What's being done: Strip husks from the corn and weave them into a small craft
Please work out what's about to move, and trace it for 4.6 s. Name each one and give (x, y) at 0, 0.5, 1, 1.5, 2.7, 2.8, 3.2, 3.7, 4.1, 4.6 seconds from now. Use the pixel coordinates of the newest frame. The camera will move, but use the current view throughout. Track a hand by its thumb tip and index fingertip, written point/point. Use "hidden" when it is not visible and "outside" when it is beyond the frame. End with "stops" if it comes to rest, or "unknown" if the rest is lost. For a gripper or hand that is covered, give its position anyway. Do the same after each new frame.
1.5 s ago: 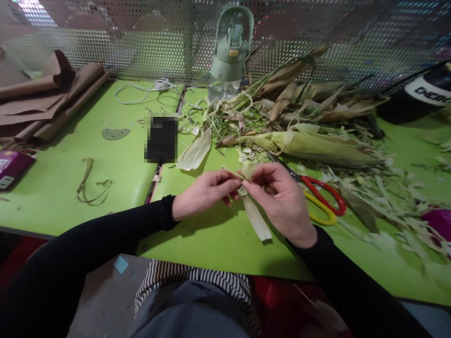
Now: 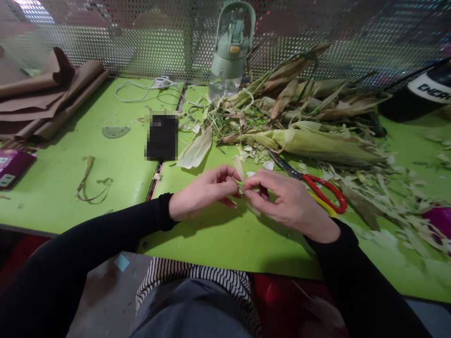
knotted corn husk strips: (240, 187) (242, 186) (249, 183) (249, 180) (255, 188) (263, 190) (260, 197) (253, 204) (253, 207) (238, 177)
left hand: (242, 188)/(240, 185) (241, 187)/(242, 177) (245, 183)/(243, 179) (249, 183)/(242, 180) (255, 188)/(242, 190) (257, 193)/(243, 194) (262, 211)/(263, 186) (271, 213)/(255, 214) (264, 201)/(259, 212) (250, 180)/(237, 178)
right hand: (247, 190)/(247, 195) (247, 184)/(246, 191) (254, 181)/(253, 188) (254, 179)/(249, 181) (251, 174)/(256, 188) (258, 169)/(257, 184) (260, 173)/(252, 184) (256, 172)/(256, 185) (256, 168)/(265, 168) (256, 186)/(269, 198)

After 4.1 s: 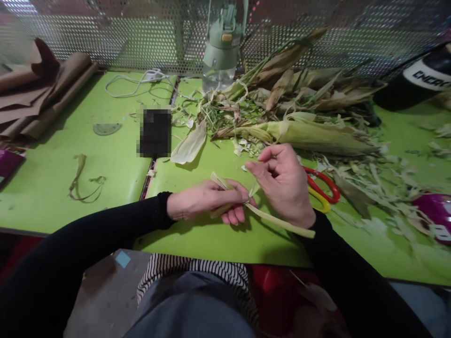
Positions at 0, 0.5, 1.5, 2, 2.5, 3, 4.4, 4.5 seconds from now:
knotted corn husk strips: (248, 201) (232, 171) (232, 163) (238, 177) (241, 180) (240, 183) (254, 204) (247, 189)
left hand: (258, 195)/(253, 205) (244, 174)/(232, 173) (235, 164)/(235, 162) (244, 183)/(238, 182) (244, 186)/(237, 189) (239, 184)/(243, 186) (261, 205)/(259, 217) (252, 182)/(258, 191)
right hand: (250, 162)/(260, 161) (250, 179)/(264, 192) (247, 175)/(250, 185) (243, 181)/(256, 200) (247, 168)/(244, 177) (256, 158)/(254, 154) (240, 170)/(234, 175) (270, 151)/(251, 152)

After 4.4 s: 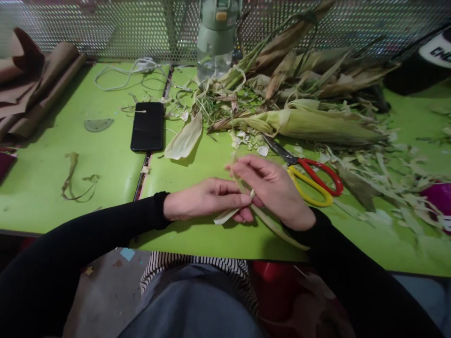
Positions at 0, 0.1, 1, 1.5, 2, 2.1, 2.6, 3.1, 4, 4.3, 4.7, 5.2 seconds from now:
knotted corn husk strips: (251, 198) (243, 183) (235, 166) (231, 162) (236, 161) (236, 166) (233, 167) (231, 157) (233, 159) (233, 163) (234, 159) (229, 166)
left hand: (257, 200)/(256, 212) (249, 176)/(255, 185) (238, 170)/(235, 165) (235, 164)/(230, 164) (237, 169)/(233, 170) (239, 169)/(234, 169) (239, 172)/(233, 168) (231, 159)/(229, 149) (235, 162)/(232, 154) (237, 163)/(235, 159) (238, 160)/(237, 162) (238, 167)/(232, 168)
right hand: (235, 163)/(230, 169) (267, 142)/(248, 143) (242, 173)/(243, 180) (227, 175)/(232, 156) (241, 167)/(238, 171) (237, 171)/(234, 172) (237, 173)/(237, 182) (227, 175)/(236, 169) (227, 177)/(231, 183) (224, 183)/(226, 192) (223, 179)/(224, 186) (240, 166)/(235, 166)

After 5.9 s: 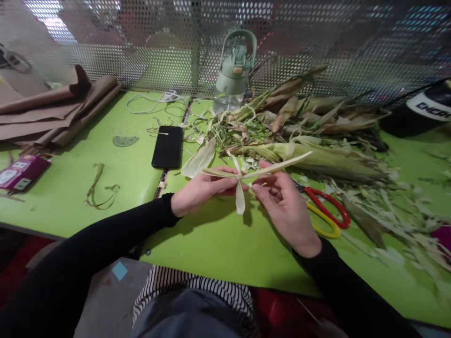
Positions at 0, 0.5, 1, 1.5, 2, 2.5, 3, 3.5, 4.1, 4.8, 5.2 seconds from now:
knotted corn husk strips: (240, 177) (240, 178) (244, 188) (238, 184) (244, 192) (245, 187) (242, 190) (246, 200) (247, 204) (244, 203) (244, 203)
left hand: (241, 179)/(241, 177) (244, 182)/(242, 179) (251, 197)/(242, 187) (239, 186)/(235, 178) (252, 202)/(245, 201) (249, 192)/(240, 192) (245, 199)/(244, 195) (251, 205)/(243, 212) (253, 203)/(246, 211) (247, 211)/(247, 210) (249, 206)/(245, 209)
right hand: (252, 186)/(251, 173) (245, 202)/(236, 189) (249, 191)/(249, 192) (243, 198)/(243, 200) (245, 194)/(252, 193) (249, 191)/(248, 190) (246, 196)/(243, 194) (253, 196)/(242, 194) (250, 202)/(247, 196) (249, 204)/(245, 203) (251, 203)/(246, 203)

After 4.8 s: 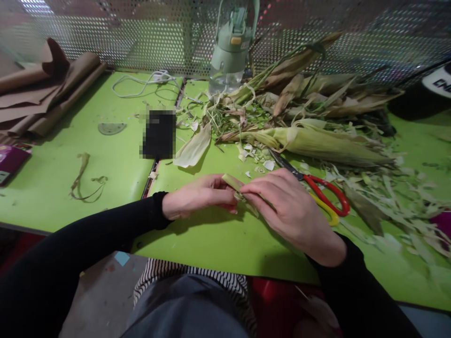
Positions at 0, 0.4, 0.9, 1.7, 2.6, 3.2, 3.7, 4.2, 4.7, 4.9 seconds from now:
knotted corn husk strips: (240, 192) (240, 192) (241, 196) (245, 190) (244, 189) (241, 185) (255, 191) (255, 204) (240, 200) (233, 180)
left hand: (243, 200)/(243, 199) (245, 195)/(241, 198) (244, 200)/(246, 205) (247, 193)/(247, 194) (251, 193)/(240, 191) (250, 198)/(237, 186) (250, 204)/(244, 198) (259, 220)/(258, 207) (257, 203)/(244, 209) (249, 186)/(239, 186)
right hand: (245, 193)/(241, 192) (248, 192)/(243, 192) (252, 195)/(246, 201) (251, 187)/(247, 189) (251, 188)/(244, 188) (241, 186)/(244, 183) (254, 175)/(263, 184) (253, 179)/(254, 183) (258, 178)/(264, 180) (237, 191)/(242, 203)

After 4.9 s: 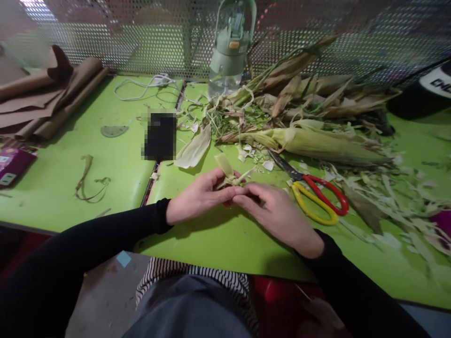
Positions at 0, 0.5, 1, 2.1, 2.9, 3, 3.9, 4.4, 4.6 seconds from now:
knotted corn husk strips: (233, 180) (229, 185) (245, 196) (243, 207) (236, 171) (236, 169) (244, 189) (247, 190) (245, 185)
left hand: (248, 185)/(238, 186) (238, 186)/(236, 180) (257, 200)/(233, 213) (256, 206)/(250, 213) (236, 175)/(244, 175) (234, 177)/(249, 169) (243, 195)/(236, 197) (253, 193)/(241, 200) (251, 185)/(239, 201)
right hand: (236, 191)/(242, 203) (239, 197)/(247, 208) (245, 185)/(253, 197) (245, 185)/(257, 204) (248, 177)/(239, 183) (240, 186)/(233, 189) (245, 194)/(253, 217) (238, 213)/(243, 228) (256, 197)/(252, 197)

